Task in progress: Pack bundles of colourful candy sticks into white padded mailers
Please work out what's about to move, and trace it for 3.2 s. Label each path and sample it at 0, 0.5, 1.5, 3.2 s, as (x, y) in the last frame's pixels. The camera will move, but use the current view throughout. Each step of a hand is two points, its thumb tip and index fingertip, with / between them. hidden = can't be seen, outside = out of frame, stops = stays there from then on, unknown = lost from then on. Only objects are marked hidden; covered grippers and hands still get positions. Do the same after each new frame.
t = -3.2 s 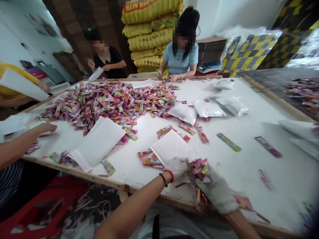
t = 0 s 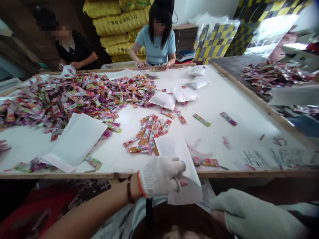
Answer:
white padded mailer: (177, 166) (178, 156) (219, 100) (219, 100)
left hand: (180, 176)/(178, 173) (168, 194)/(165, 200) (147, 188)/(147, 174) (146, 102)/(144, 98)
right hand: (218, 218)/(223, 227) (178, 204)/(168, 203) unknown

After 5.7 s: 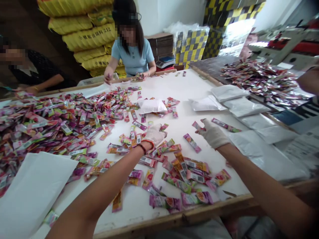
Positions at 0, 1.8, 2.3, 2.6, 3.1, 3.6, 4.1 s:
bundle of colourful candy sticks: (198, 127) (198, 147) (202, 144) (206, 137) (199, 142) (221, 178) (208, 155)
handful of pink and green candy sticks: hidden hidden (170, 152) (176, 155) (172, 156) (190, 155) (189, 173)
right hand: (198, 131)/(200, 123) (199, 154)/(197, 147) (202, 148)/(201, 149) (204, 143)/(203, 143) (201, 150)/(199, 142) (224, 181)/(217, 171) (209, 160)/(206, 156)

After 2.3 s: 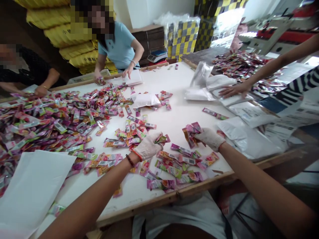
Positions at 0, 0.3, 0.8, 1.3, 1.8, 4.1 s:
bundle of colourful candy sticks: (192, 131) (196, 125) (190, 130) (210, 159) (198, 140) hidden
handful of pink and green candy sticks: (162, 139) (168, 142) (165, 143) (182, 142) (181, 158) (149, 145)
left hand: (162, 145)/(163, 143) (167, 148)/(169, 146) (163, 148)/(164, 146) (179, 144)/(179, 141) (171, 170)/(172, 163) (149, 153)/(148, 150)
right hand: (193, 135)/(192, 136) (194, 130)/(194, 130) (192, 137)/(190, 130) (212, 161)/(206, 154) (198, 144)/(196, 141) unknown

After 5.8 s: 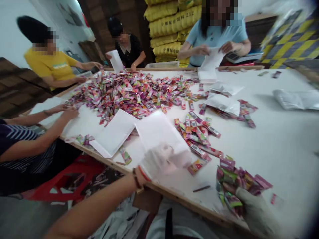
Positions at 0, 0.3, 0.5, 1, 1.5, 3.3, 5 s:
white padded mailer: hidden (193, 157) (195, 157) (203, 145) (206, 146) (266, 146) (288, 191)
bundle of colourful candy sticks: (238, 186) (232, 191) (226, 194) (226, 175) (227, 182) (262, 136) hidden
right hand: (228, 184)/(223, 176) (237, 200)/(232, 185) (232, 202)/(226, 190) (222, 182)/(221, 179) (227, 184)/(223, 175) (275, 142)/(271, 142) (305, 205)/(286, 199)

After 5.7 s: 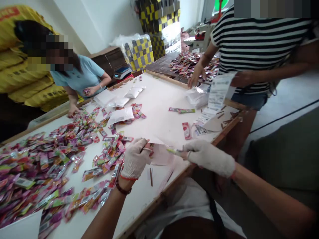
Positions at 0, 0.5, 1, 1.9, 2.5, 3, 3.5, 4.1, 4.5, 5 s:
white padded mailer: (157, 153) (151, 152) (148, 154) (152, 154) (151, 145) (149, 144) hidden hidden hidden hidden
small bunch of red and pink candy sticks: hidden hidden hidden hidden hidden hidden hidden (131, 173) (128, 160) (128, 157)
left hand: (148, 143)/(147, 152) (152, 149)/(155, 148) (157, 151)/(158, 144) (158, 152)/(157, 141) (156, 179)/(154, 168) (145, 159)/(143, 161) (108, 172)/(110, 173) (119, 175)/(121, 178) (108, 158)/(106, 155) (114, 159)/(114, 158)

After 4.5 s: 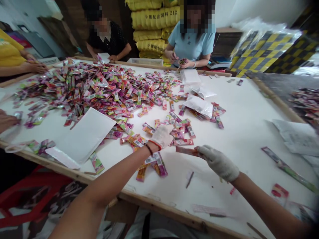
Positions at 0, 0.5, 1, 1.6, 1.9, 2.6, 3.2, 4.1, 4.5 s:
small bunch of red and pink candy sticks: (188, 151) (187, 147) (193, 155) (188, 149) (179, 130) (198, 147) (203, 150) (189, 151) (197, 148)
small bunch of pink and purple candy sticks: hidden hidden hidden hidden hidden hidden (172, 132) (170, 148) (163, 123)
left hand: (176, 134)/(174, 129) (175, 136)/(173, 135) (164, 133)/(165, 130) (162, 162)/(163, 160) (166, 128)/(166, 126) unknown
right hand: (201, 153)/(194, 152) (191, 151)/(189, 148) (194, 156)/(194, 157) (192, 149)/(191, 150) (182, 135)/(177, 129) (201, 153)/(198, 148) (206, 154)/(203, 153) (191, 157)/(189, 153) (195, 155)/(191, 153)

